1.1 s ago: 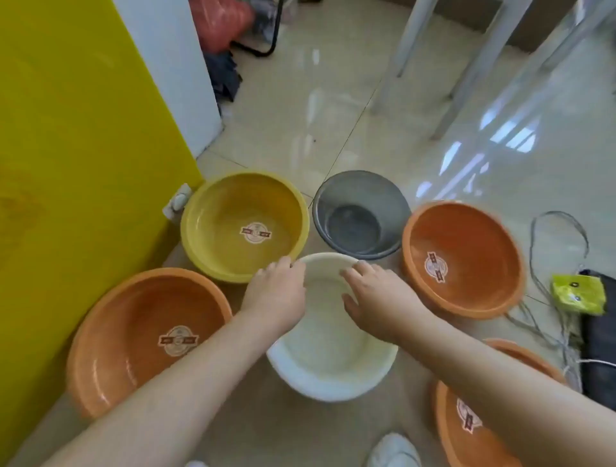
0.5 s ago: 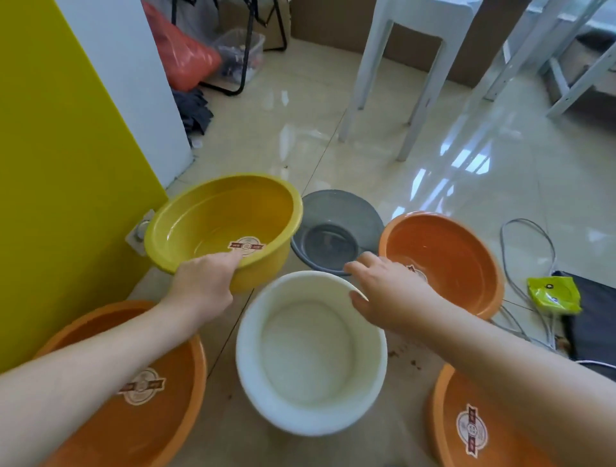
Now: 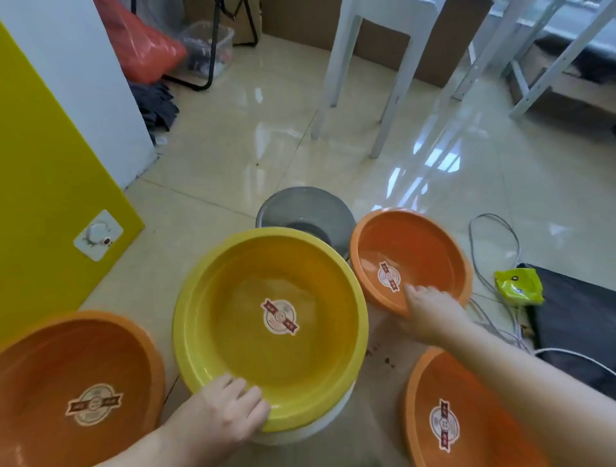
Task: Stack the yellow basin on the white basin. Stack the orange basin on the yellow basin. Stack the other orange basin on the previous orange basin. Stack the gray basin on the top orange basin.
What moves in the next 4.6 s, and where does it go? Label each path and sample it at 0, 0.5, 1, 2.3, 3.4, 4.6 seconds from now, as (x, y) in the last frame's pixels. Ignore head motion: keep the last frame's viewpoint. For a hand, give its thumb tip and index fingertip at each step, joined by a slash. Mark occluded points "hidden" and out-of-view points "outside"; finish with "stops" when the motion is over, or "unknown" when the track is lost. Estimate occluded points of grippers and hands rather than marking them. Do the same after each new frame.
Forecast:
yellow plastic basin: (270, 327) (286, 353) (256, 420) hidden hidden hidden
orange plastic basin: (411, 262) (415, 249) (293, 322) hidden hidden hidden
orange plastic basin: (72, 395) (72, 395) (33, 454) (297, 351) hidden hidden
orange plastic basin: (476, 424) (476, 424) (476, 424) (484, 455) (292, 342) (270, 429)
translucent gray basin: (306, 217) (306, 217) (306, 217) (306, 217) (306, 217) (285, 333)
left hand: (251, 395)/(241, 414) (248, 427)/(260, 415) (72, 337)/(106, 321) (229, 341)/(219, 327) (189, 313)/(222, 343) (197, 329)/(217, 348)
right hand: (401, 315)/(406, 290) (413, 296)/(407, 294) (325, 400)/(329, 407) (454, 363)/(442, 360) (343, 295)/(349, 297) (350, 316)/(339, 308)

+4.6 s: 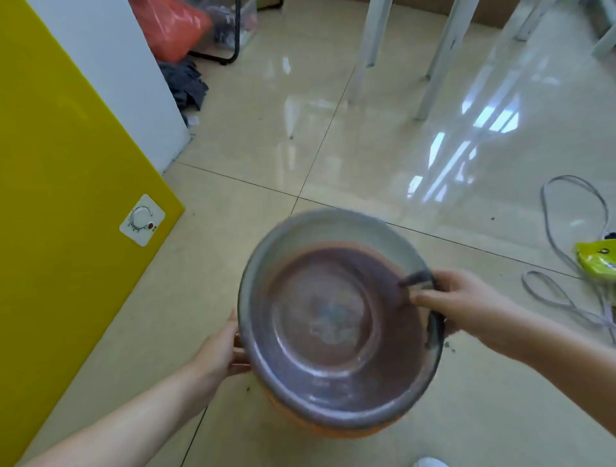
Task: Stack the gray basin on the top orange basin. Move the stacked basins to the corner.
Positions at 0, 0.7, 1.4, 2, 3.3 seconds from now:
orange plastic basin: (337, 429) (339, 344) (339, 207) (213, 55) (206, 105)
translucent gray basin: (339, 318) (335, 340) (330, 226) (235, 101) (217, 138)
left hand: (245, 313)/(266, 331) (261, 312)/(263, 317) (246, 205)/(250, 225) (146, 94)/(147, 122) (173, 157)/(177, 178)
right hand: (413, 300)/(399, 290) (395, 302)/(413, 282) (385, 193)/(387, 198) (285, 62)/(291, 72) (226, 84)/(234, 86)

